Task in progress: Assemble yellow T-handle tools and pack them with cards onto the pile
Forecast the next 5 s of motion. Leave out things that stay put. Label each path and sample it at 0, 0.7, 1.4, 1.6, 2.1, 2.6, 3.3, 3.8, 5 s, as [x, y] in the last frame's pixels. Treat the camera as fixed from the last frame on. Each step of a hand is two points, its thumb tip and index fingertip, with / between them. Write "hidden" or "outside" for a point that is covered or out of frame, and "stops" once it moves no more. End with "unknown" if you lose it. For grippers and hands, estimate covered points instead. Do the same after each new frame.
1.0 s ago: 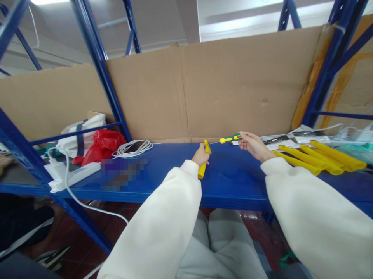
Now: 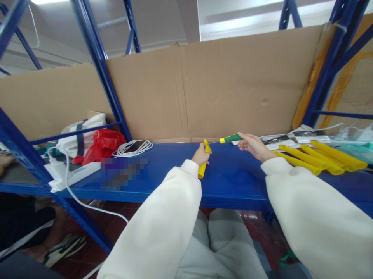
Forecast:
green and yellow screwdriver: [227, 139] [229, 145] [220, 157] [220, 160] stops
black and white packaging card: [235, 143] [235, 143] [235, 143] [235, 143] [235, 143] [235, 143] [234, 140] [231, 141] [208, 136]
left hand: [209, 152]/[208, 145] [208, 152]/[206, 146] [208, 151]/[205, 145] [207, 151]/[204, 144] [205, 152]/[202, 144] [205, 152]/[200, 145] [204, 150]/[202, 144] [205, 149]/[202, 144] [202, 139]/[202, 140]
right hand: [235, 131]/[239, 138] [235, 136]/[237, 139] [228, 157]/[232, 154] [228, 162]/[231, 157] [231, 155]/[236, 155] [247, 147]/[244, 145] [235, 144]/[237, 143] [232, 146]/[233, 139] [219, 140]/[216, 137]

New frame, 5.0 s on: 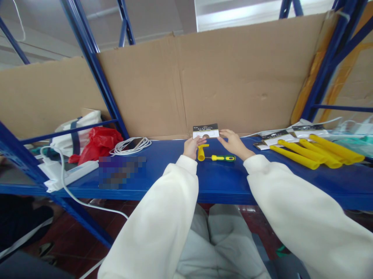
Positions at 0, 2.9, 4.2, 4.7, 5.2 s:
yellow T-handle tool: [201, 153] hidden hidden [213, 150] [218, 152]
black and white packaging card: [206, 131] [209, 137] [205, 139] [205, 136] [208, 134]
right hand: [217, 136]/[215, 133] [220, 136]/[225, 137] [216, 142]/[216, 142] [215, 139]/[218, 140] [216, 137]/[219, 139]

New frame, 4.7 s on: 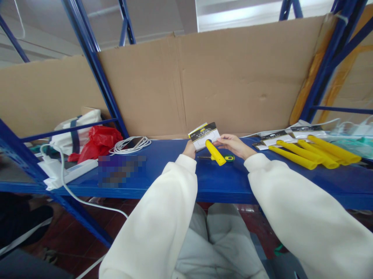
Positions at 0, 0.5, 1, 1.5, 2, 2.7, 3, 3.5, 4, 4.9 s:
yellow T-handle tool: [213, 150] [217, 151] [223, 150] [223, 150] [224, 151] [227, 149] [237, 142] [288, 145] [287, 146] [269, 145]
black and white packaging card: [205, 136] [207, 134] [209, 133] [208, 135] [207, 137] [212, 132] [225, 123] [269, 131] [268, 133] [256, 137]
left hand: [203, 132]/[205, 131] [197, 130]/[204, 132] [206, 134]/[204, 136] [207, 139]/[204, 138] [203, 140]/[197, 135] [203, 139]/[196, 133] [201, 141]/[198, 136] [202, 143]/[199, 137] [202, 144]/[200, 138] [202, 149]/[200, 142]
right hand: [214, 139]/[217, 140] [215, 137]/[218, 139] [218, 135]/[221, 136] [213, 142]/[218, 128] [214, 148]/[208, 144] [218, 143]/[210, 142] [229, 136]/[221, 132] [269, 139]/[268, 137] [272, 139]/[268, 139] [259, 143]/[256, 144]

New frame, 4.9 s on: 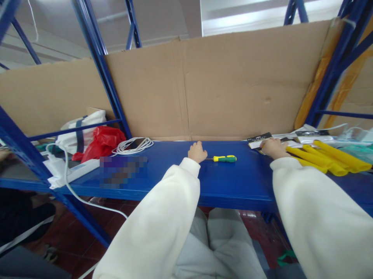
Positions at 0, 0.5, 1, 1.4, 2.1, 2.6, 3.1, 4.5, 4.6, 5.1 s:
yellow T-handle tool: [273, 149] hidden hidden hidden [267, 149] [236, 142] [233, 149] [199, 142] stops
black and white packaging card: [259, 140] [257, 141] [257, 141] [259, 140] [257, 139] [224, 132] [220, 140] [213, 140] [213, 142] [211, 143]
left hand: [204, 151]/[203, 144] [170, 147]/[164, 140] [165, 150]/[156, 145] [186, 134]/[179, 130] [203, 147]/[207, 145] [213, 142]/[207, 137] [213, 142]/[215, 141] [183, 134]/[189, 132] stops
right hand: [263, 147]/[259, 147] [258, 142]/[254, 142] [258, 141]/[254, 141] [264, 144]/[267, 139] [260, 148]/[261, 144] [232, 141]/[230, 134] [227, 145]/[225, 140] [220, 139]/[224, 142] [220, 140]/[224, 143] [221, 141]/[227, 144]

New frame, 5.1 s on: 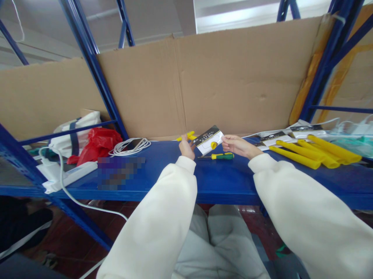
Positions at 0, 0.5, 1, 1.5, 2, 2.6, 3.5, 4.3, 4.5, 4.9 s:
green and yellow screwdriver: [220, 157] [220, 157] [220, 157] [220, 157] [220, 157] [220, 157] [221, 151] [225, 146] stops
yellow T-handle tool: [195, 140] [193, 149] [196, 152] [197, 151] [198, 152] [199, 153] [198, 157] stops
black and white packaging card: [208, 141] [225, 138] [238, 135] [237, 138] stops
left hand: [182, 134]/[188, 131] [192, 140]/[186, 135] [196, 142]/[190, 137] [197, 143]/[191, 138] [198, 143]/[193, 138] [198, 143]/[193, 138] [204, 143]/[205, 143] [205, 149]/[208, 147] stops
right hand: [218, 139]/[224, 141] [232, 131]/[238, 136] [243, 137]/[243, 135] [229, 144]/[229, 142] [224, 144]/[227, 143] [225, 145]/[227, 141] [226, 154]/[223, 150] [229, 148]/[227, 144] stops

